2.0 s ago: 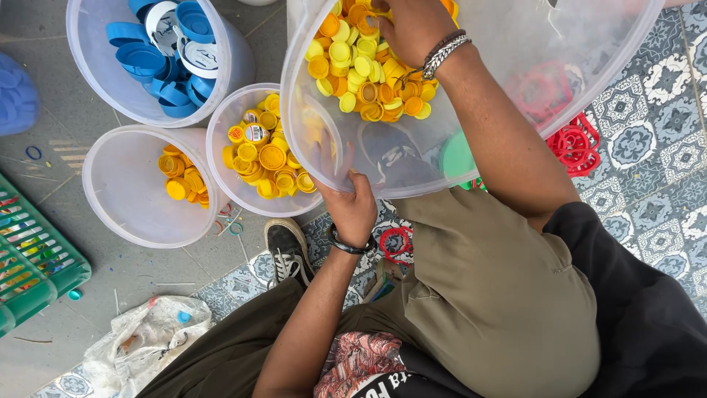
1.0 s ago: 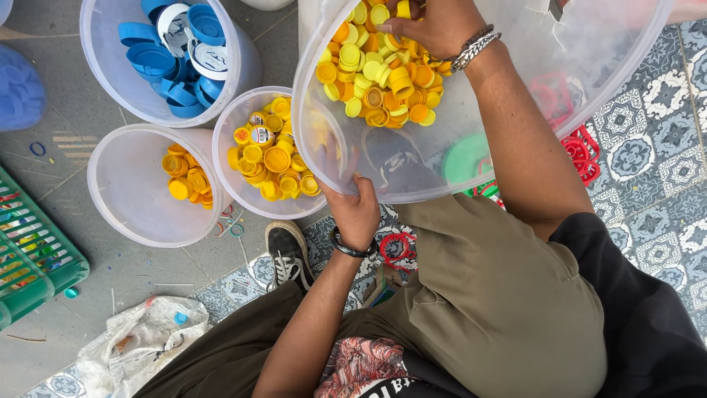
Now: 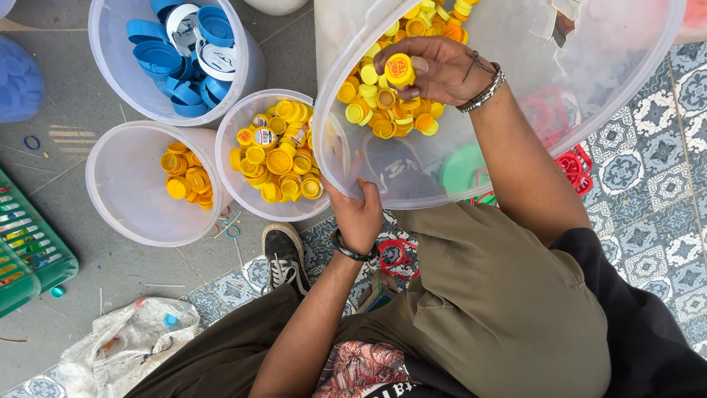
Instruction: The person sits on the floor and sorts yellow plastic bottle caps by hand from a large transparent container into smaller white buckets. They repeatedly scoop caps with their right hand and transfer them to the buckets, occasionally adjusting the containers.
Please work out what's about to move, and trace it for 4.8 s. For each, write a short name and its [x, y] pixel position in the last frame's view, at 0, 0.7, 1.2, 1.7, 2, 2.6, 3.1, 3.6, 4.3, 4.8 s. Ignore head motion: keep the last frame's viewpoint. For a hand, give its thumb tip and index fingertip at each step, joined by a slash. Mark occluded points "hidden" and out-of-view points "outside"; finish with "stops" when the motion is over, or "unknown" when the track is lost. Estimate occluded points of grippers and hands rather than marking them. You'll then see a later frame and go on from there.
large transparent plastic container: [495, 80] [488, 83] [469, 83] [475, 84] [472, 85] [478, 84] [490, 84] [494, 88] [482, 90] [484, 90]
yellow bottle cap with red logo: hidden hidden hidden hidden hidden [462, 13] [249, 203] [263, 172] stops
left hand: [361, 183]/[348, 150] [363, 181]/[334, 149] [359, 181]/[330, 149] [356, 179]/[341, 147] [359, 180]/[331, 146] [359, 181]/[338, 149] [375, 177]/[354, 153] [366, 179]/[349, 149] [365, 182]/[334, 149] [365, 186]/[359, 152]

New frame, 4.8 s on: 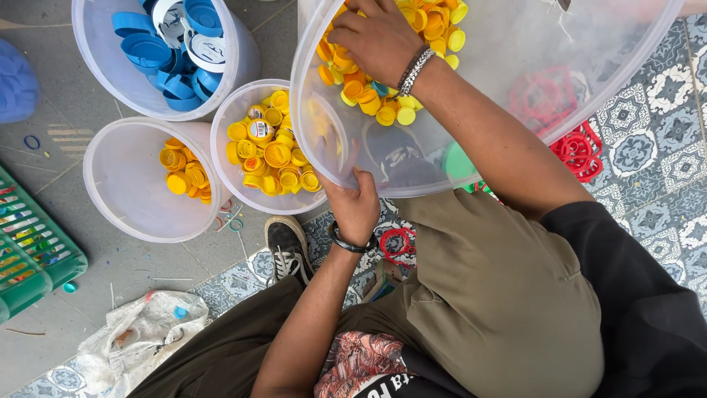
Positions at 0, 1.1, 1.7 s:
left hand: [358, 176]/[350, 141] [359, 174]/[332, 144] [359, 176]/[352, 143]
right hand: [351, 48]/[344, 37] [388, 79]/[394, 42] [358, 87]/[357, 66]

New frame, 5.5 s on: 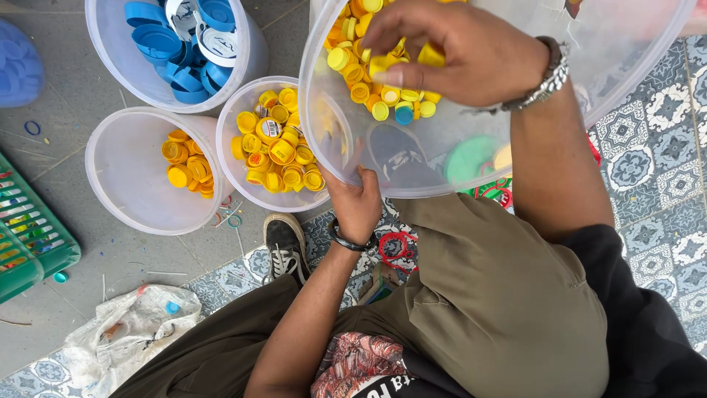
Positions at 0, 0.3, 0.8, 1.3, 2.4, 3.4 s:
large transparent plastic container: [492, 70] [492, 63] [498, 63] [496, 65] [483, 72] [477, 78]
small stack of yellow bottle caps: [407, 63] [354, 96] [277, 145] stops
yellow bottle cap with red logo: hidden hidden hidden [351, 127] [232, 158] [232, 158]
left hand: [362, 170]/[336, 140] [379, 176]/[365, 148] [361, 167]/[343, 139] [367, 167]/[348, 145] [358, 172]/[354, 138] [359, 172]/[337, 131]
right hand: [382, 81]/[374, 63] [291, 232]/[266, 206] unknown

